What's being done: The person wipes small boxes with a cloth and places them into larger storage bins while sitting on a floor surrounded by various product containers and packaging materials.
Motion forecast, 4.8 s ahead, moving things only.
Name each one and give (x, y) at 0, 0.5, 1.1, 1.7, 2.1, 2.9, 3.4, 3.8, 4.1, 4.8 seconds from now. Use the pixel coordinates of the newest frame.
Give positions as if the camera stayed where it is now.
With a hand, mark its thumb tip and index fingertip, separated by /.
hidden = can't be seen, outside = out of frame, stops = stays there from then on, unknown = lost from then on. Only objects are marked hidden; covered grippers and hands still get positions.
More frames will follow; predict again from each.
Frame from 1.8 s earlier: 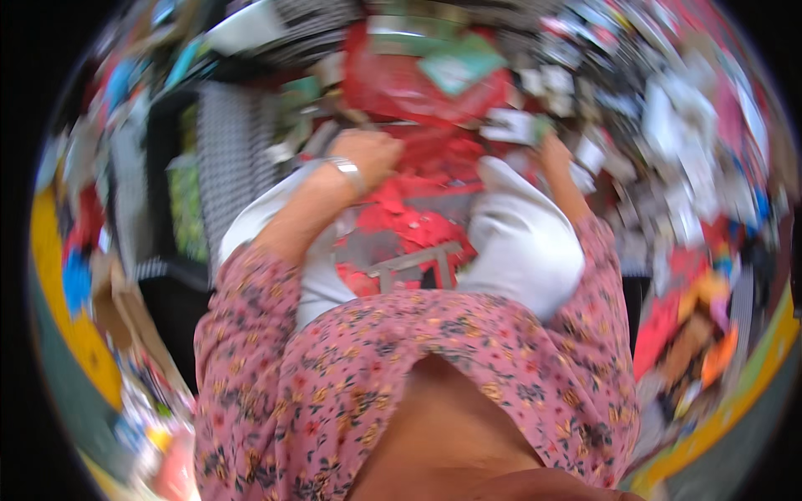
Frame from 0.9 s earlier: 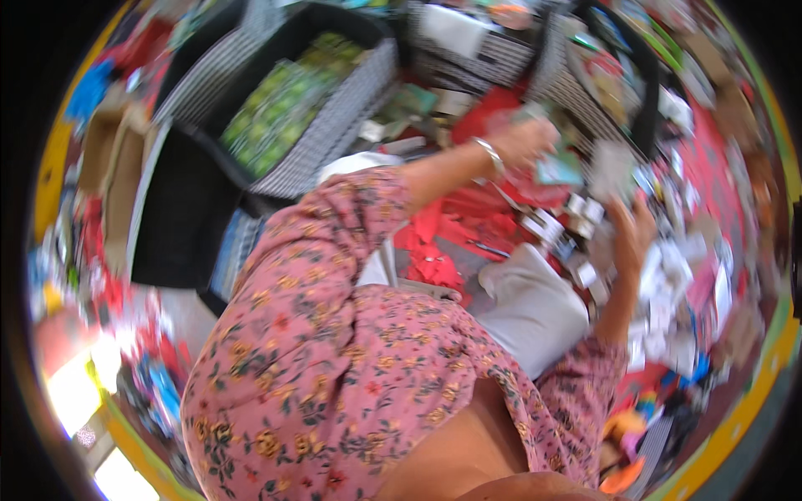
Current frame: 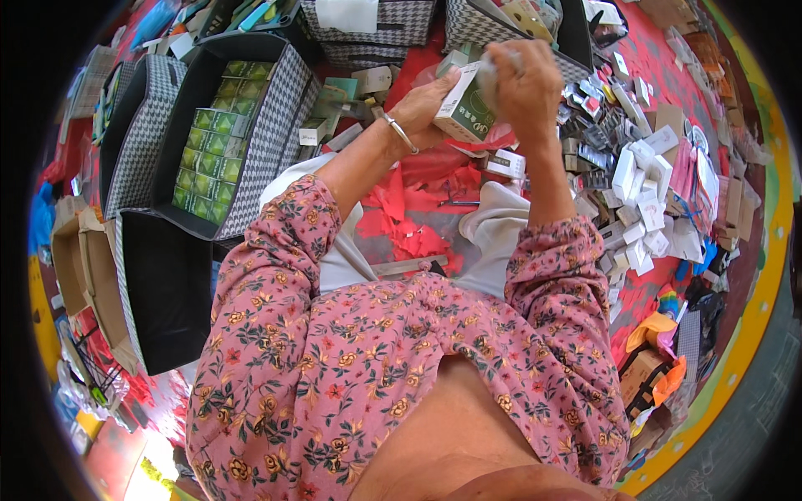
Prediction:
grey-white wiping cloth: (491, 78) (485, 72) (502, 90) (524, 94) (488, 128) (479, 91) (492, 143) (502, 127) (524, 83) (475, 75)
green and white small box: (467, 104) (461, 111) (473, 110) (445, 74) (463, 73) (459, 101) (452, 82) (467, 74) (463, 86) (464, 104)
left hand: (455, 68)/(484, 82) (454, 75)/(479, 91) (477, 141)/(474, 66) (467, 91)/(430, 40) (425, 44)/(456, 48) (463, 139)/(467, 74) (457, 117)/(451, 45) (458, 117)/(458, 47) (458, 127)/(453, 58) (456, 127)/(457, 70)
right hand: (492, 49)/(500, 50) (470, 60)/(490, 59) (485, 63)/(496, 61) (524, 51)/(530, 58) (489, 65)/(476, 71) (472, 59)/(482, 55) (472, 69)/(470, 79) (492, 65)/(474, 71) (545, 42)/(541, 44) (476, 54)/(483, 55)

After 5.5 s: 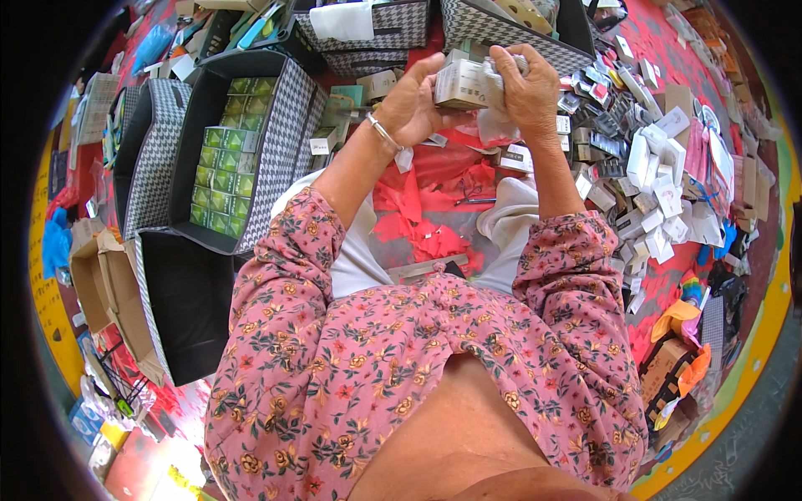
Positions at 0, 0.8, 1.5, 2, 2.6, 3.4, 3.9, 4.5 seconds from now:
grey-white wiping cloth: (499, 106) (508, 69) (483, 139) (460, 150) (520, 57) (501, 102) (484, 125) (528, 92)
green and white small box: (464, 84) (453, 89) (452, 69) (432, 52) (464, 87) (424, 63) (451, 55) (448, 73)
left hand: (447, 62)/(473, 71) (444, 59)/(454, 65) (438, 43)/(427, 48) (394, 34)/(440, 36) (438, 52)/(475, 63) (401, 47)/(445, 42) (420, 42)/(427, 38) (431, 53)/(448, 51)
right hand: (490, 52)/(499, 58) (504, 42)/(516, 46) (451, 86)/(470, 72) (442, 82)/(441, 92) (531, 35)/(540, 46) (525, 41)/(511, 55) (458, 74)/(470, 67) (543, 35)/(540, 41)

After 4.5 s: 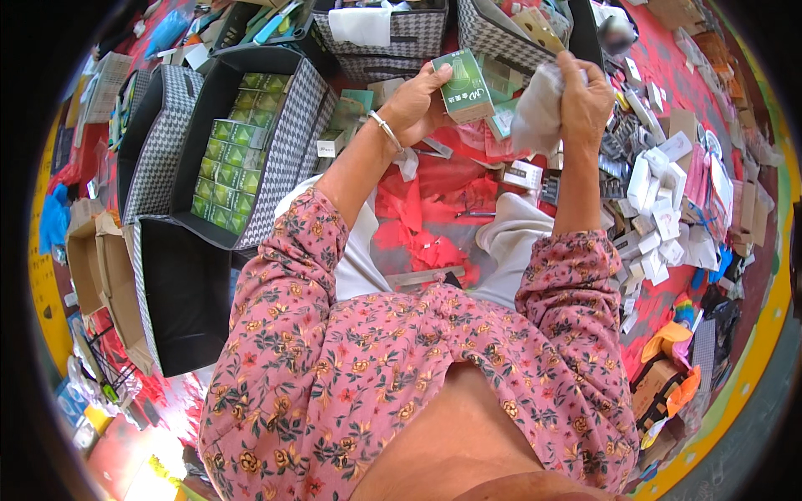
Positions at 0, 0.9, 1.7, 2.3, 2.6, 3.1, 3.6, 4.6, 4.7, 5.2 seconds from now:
grey-white wiping cloth: (539, 110) (509, 145) (493, 140) (493, 145) (492, 148) (491, 148) (590, 134) (571, 227) (566, 203) (551, 212)
green and white small box: (462, 86) (440, 65) (443, 55) (265, 123) (271, 146) (267, 146) hidden hidden hidden hidden
left hand: (448, 65)/(464, 65) (413, 43)/(431, 39) (457, 97)/(416, 44) (276, 128)/(243, 131) (284, 155)/(256, 149) (289, 147)/(296, 139) (251, 135)/(249, 118) (469, 165)/(478, 160) (462, 169)/(470, 162) (463, 176)/(471, 167)
right hand: (558, 56)/(554, 62) (495, 74)/(501, 89) (477, 68)/(474, 79) (473, 82)/(469, 92) (469, 85)/(468, 95) (471, 87)/(469, 96) (616, 86)/(609, 82) (574, 200)/(592, 209) (571, 186)/(591, 201) (562, 192)/(578, 203)

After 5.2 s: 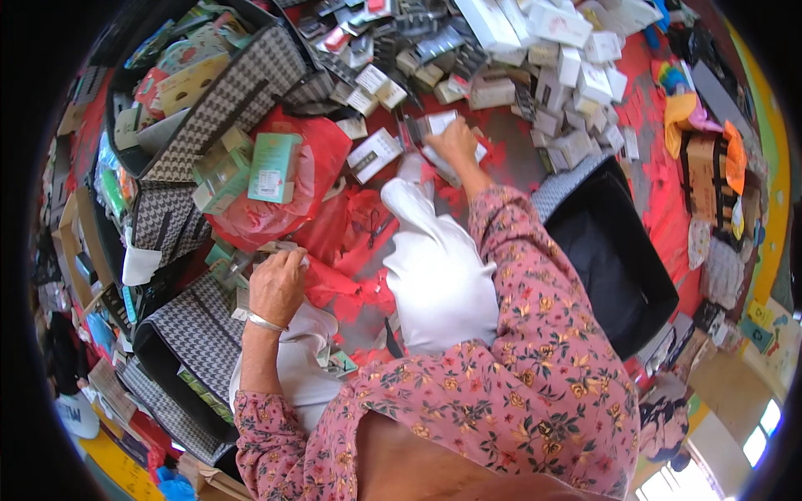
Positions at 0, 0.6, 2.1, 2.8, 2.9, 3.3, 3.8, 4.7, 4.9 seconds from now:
grey-white wiping cloth: (439, 159) (449, 155) (477, 203) (529, 191) (528, 195) (524, 191) (436, 198) (512, 188) (517, 196)
olive green and white small box: hidden hidden (552, 169) (545, 160) (544, 161) (539, 161) (383, 185) (343, 261) (314, 301)
left hand: (304, 267)/(302, 253) (302, 273)/(301, 258) (303, 292)/(301, 275) (297, 298)/(296, 280) (295, 299)/(294, 281) (322, 255)/(326, 237) (370, 169)/(376, 155) (331, 254)/(328, 227) (300, 291)/(302, 255)
right hand: (429, 134)/(456, 123) (436, 133)/(455, 130) (484, 172)/(502, 178) (539, 165)/(556, 160) (538, 169)/(555, 162) (527, 161)/(541, 168) (417, 155)/(410, 145) (507, 167)/(533, 166) (516, 171)/(535, 175)

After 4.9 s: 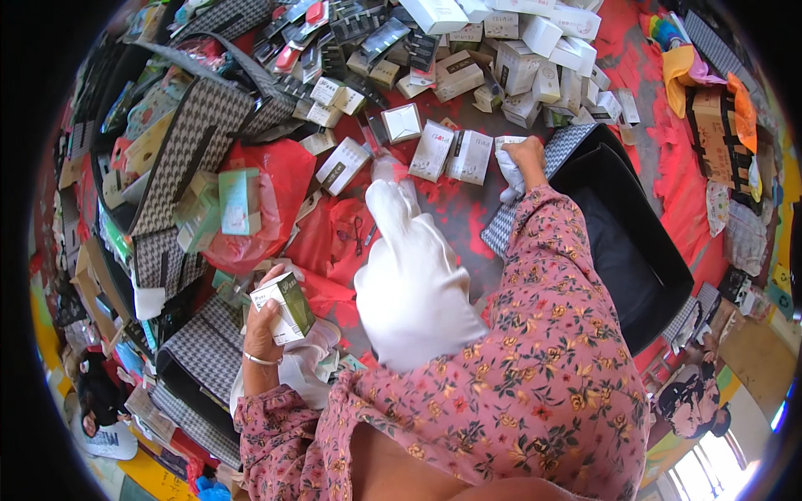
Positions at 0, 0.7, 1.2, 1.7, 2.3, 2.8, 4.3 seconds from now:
grey-white wiping cloth: (509, 173) (314, 225) (316, 240) (293, 196) (302, 193) (296, 185) (202, 358)
olive green and white small box: (283, 308) (279, 325) (227, 329) (217, 343) (213, 345) (215, 335) (199, 361)
pale green and white small box: (510, 144) (260, 239) (276, 247) (236, 203) (252, 211) (235, 199) (205, 343)
left hand: (275, 301)/(282, 266) (280, 299)/(265, 285) (218, 307)/(220, 298) (209, 318)/(208, 311) (197, 317)/(203, 295) (196, 305)/(203, 284) (230, 319)/(191, 317)
right hand: (502, 147)/(524, 147) (278, 237)/(245, 196) (291, 248)/(269, 209) (252, 205)/(244, 162) (260, 206)/(243, 162) (219, 188)/(234, 146) (197, 363)/(186, 353)

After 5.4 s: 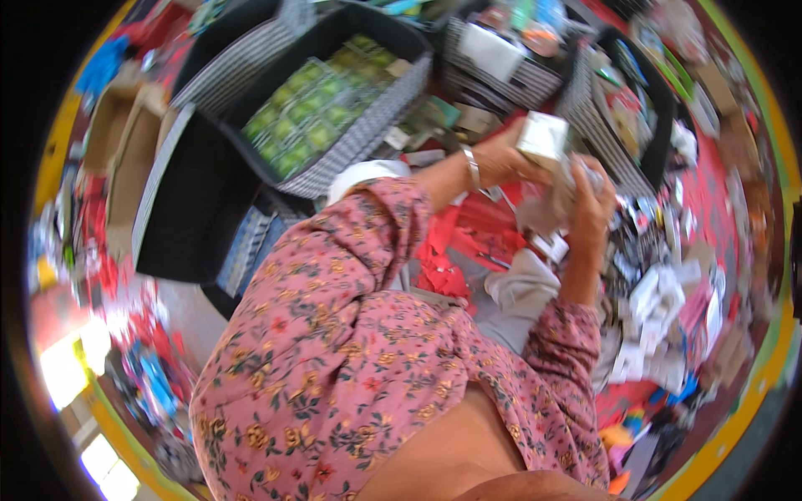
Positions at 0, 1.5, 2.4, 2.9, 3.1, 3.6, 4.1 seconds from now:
grey-white wiping cloth: (554, 200) (545, 161) (591, 180) (575, 199) (536, 188) (557, 154) (570, 150)
olive green and white small box: (541, 139) (534, 162) (553, 163) (533, 133) (529, 131) (531, 163) (532, 151)
left hand: (546, 177)/(550, 129) (542, 172)/(558, 146) (551, 154)/(561, 136) (513, 102)/(545, 121) (530, 116)/(542, 121) (540, 132)/(559, 146) (521, 120)/(553, 139)
right hand: (575, 165)/(569, 163) (544, 147)/(554, 138) (622, 152)/(618, 149) (595, 159)/(587, 161) (531, 157)/(556, 146) (551, 146)/(562, 144) (571, 130)/(577, 125)

